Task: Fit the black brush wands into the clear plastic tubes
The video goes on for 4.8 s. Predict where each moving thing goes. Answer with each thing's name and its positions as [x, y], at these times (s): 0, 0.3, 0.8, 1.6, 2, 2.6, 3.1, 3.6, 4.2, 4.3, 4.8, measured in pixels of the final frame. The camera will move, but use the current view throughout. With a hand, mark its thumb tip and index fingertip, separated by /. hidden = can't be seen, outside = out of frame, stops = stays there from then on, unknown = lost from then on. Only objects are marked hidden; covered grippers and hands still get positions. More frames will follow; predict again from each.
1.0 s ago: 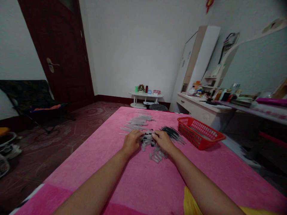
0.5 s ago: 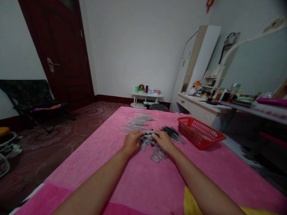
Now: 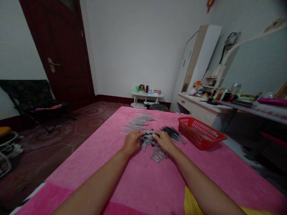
clear plastic tube: [148, 134] [147, 134] [147, 134] [148, 131] [149, 131] [185, 116] hidden hidden hidden hidden hidden
clear plastic tube: hidden hidden hidden hidden hidden hidden [156, 128] [136, 125] [145, 134] stops
left hand: [141, 137]/[146, 135] [142, 137]/[146, 135] [141, 137]/[146, 135] [139, 133]/[140, 127] [140, 133]/[141, 128] [139, 132]/[140, 127] [143, 132]/[144, 129] [139, 129]/[141, 127] [144, 137]/[148, 134] stops
right hand: [153, 135]/[154, 140] [153, 135]/[155, 140] [153, 135]/[155, 141] [158, 133]/[157, 135] [158, 134]/[157, 135] [184, 117]/[179, 117] [158, 132]/[159, 134] [158, 140]/[155, 137] [158, 135]/[158, 134] [158, 133]/[159, 132] [159, 133]/[157, 129]

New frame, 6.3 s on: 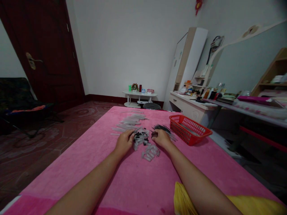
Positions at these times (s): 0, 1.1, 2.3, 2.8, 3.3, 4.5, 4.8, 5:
right hand: [154, 138]/[152, 136] [150, 142]/[148, 141] [152, 138]/[151, 137] [152, 138]/[151, 137] [152, 138]/[151, 137] [152, 134]/[151, 134] [152, 127]/[153, 129] [152, 128]/[153, 128]

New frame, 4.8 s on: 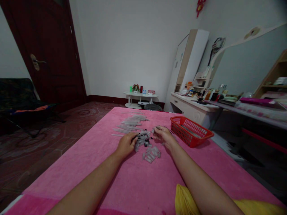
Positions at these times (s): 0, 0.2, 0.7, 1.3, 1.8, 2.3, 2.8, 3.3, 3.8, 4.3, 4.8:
clear plastic tube: [138, 134] [138, 134] [139, 135] [140, 135] [142, 135] [142, 136] [144, 136] [183, 118] hidden hidden hidden
left hand: [137, 138]/[140, 135] [138, 139]/[141, 136] [138, 139]/[141, 136] [138, 139]/[141, 136] [139, 138]/[142, 141] [139, 139]/[142, 141] [138, 140]/[140, 137] [127, 131]/[128, 125] [128, 136]/[130, 136] [124, 136]/[127, 135] [126, 136]/[125, 137]
right hand: [153, 128]/[154, 130] [153, 129]/[154, 130] [151, 132]/[152, 133] [152, 134]/[149, 132] [151, 134]/[147, 132] [149, 136]/[145, 135] [147, 137]/[146, 139] [184, 119]/[183, 116] [173, 125]/[171, 124] [156, 141]/[150, 138] [150, 143]/[148, 141]

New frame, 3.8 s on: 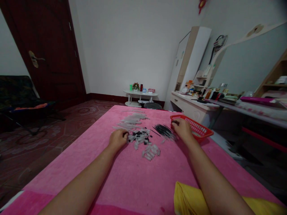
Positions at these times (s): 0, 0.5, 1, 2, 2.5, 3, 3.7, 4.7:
clear plastic tube: hidden [127, 133] [127, 133] [131, 132] [132, 132] [133, 132] [133, 132] [137, 132]
thin black wand: hidden hidden hidden hidden hidden [158, 133] [147, 132] [143, 129]
left hand: [127, 134]/[129, 134] [124, 134]/[126, 133] [125, 134]/[125, 135] [130, 133]/[133, 131] [131, 134]/[134, 132] [132, 135]/[134, 132] [132, 133]/[134, 131] [135, 135]/[138, 132]
right hand: [173, 123]/[171, 122] [155, 139]/[149, 136] [149, 141]/[148, 139] [150, 141]/[147, 139] [147, 138]/[148, 137] [162, 136]/[163, 135] [155, 134]/[153, 133] [149, 129]/[148, 127]

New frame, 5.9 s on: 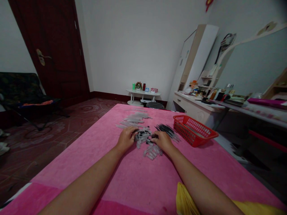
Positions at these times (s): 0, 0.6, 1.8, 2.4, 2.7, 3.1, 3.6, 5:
left hand: [137, 132]/[140, 130] [139, 134]/[142, 131] [140, 137]/[145, 135] [141, 137]/[144, 134] [140, 137]/[144, 134] [141, 138]/[145, 135] [142, 138]/[145, 136] [134, 125]/[132, 125]
right hand: [152, 140]/[152, 138] [149, 134]/[148, 131] [148, 134]/[147, 136] [148, 133]/[148, 137] [148, 133]/[149, 136] [148, 133]/[149, 137] [148, 133]/[150, 137] [147, 136]/[145, 134]

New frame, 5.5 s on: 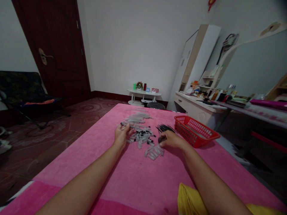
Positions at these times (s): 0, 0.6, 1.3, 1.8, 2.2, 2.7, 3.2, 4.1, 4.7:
clear plastic tube: [130, 126] [132, 127] [132, 127] [132, 127] [132, 127] [132, 127] [132, 127] [135, 128] [137, 129]
small clear cap: hidden [159, 138] [155, 131] [155, 130] [157, 130] [156, 130] [150, 132] stops
left hand: [130, 124]/[129, 124] [132, 125]/[131, 124] [133, 125]/[131, 124] [133, 125]/[131, 124] [133, 124]/[131, 124] [133, 125]/[131, 124] [133, 125]/[131, 124] [134, 125]/[131, 125] [136, 126]/[133, 126]
right hand: [162, 145]/[160, 143] [159, 141]/[157, 139] [155, 131]/[156, 130] [154, 130]/[156, 130] [158, 129]/[158, 129] [156, 129]/[157, 130] [149, 136]/[147, 131] [150, 135]/[148, 131] [151, 133]/[149, 131]

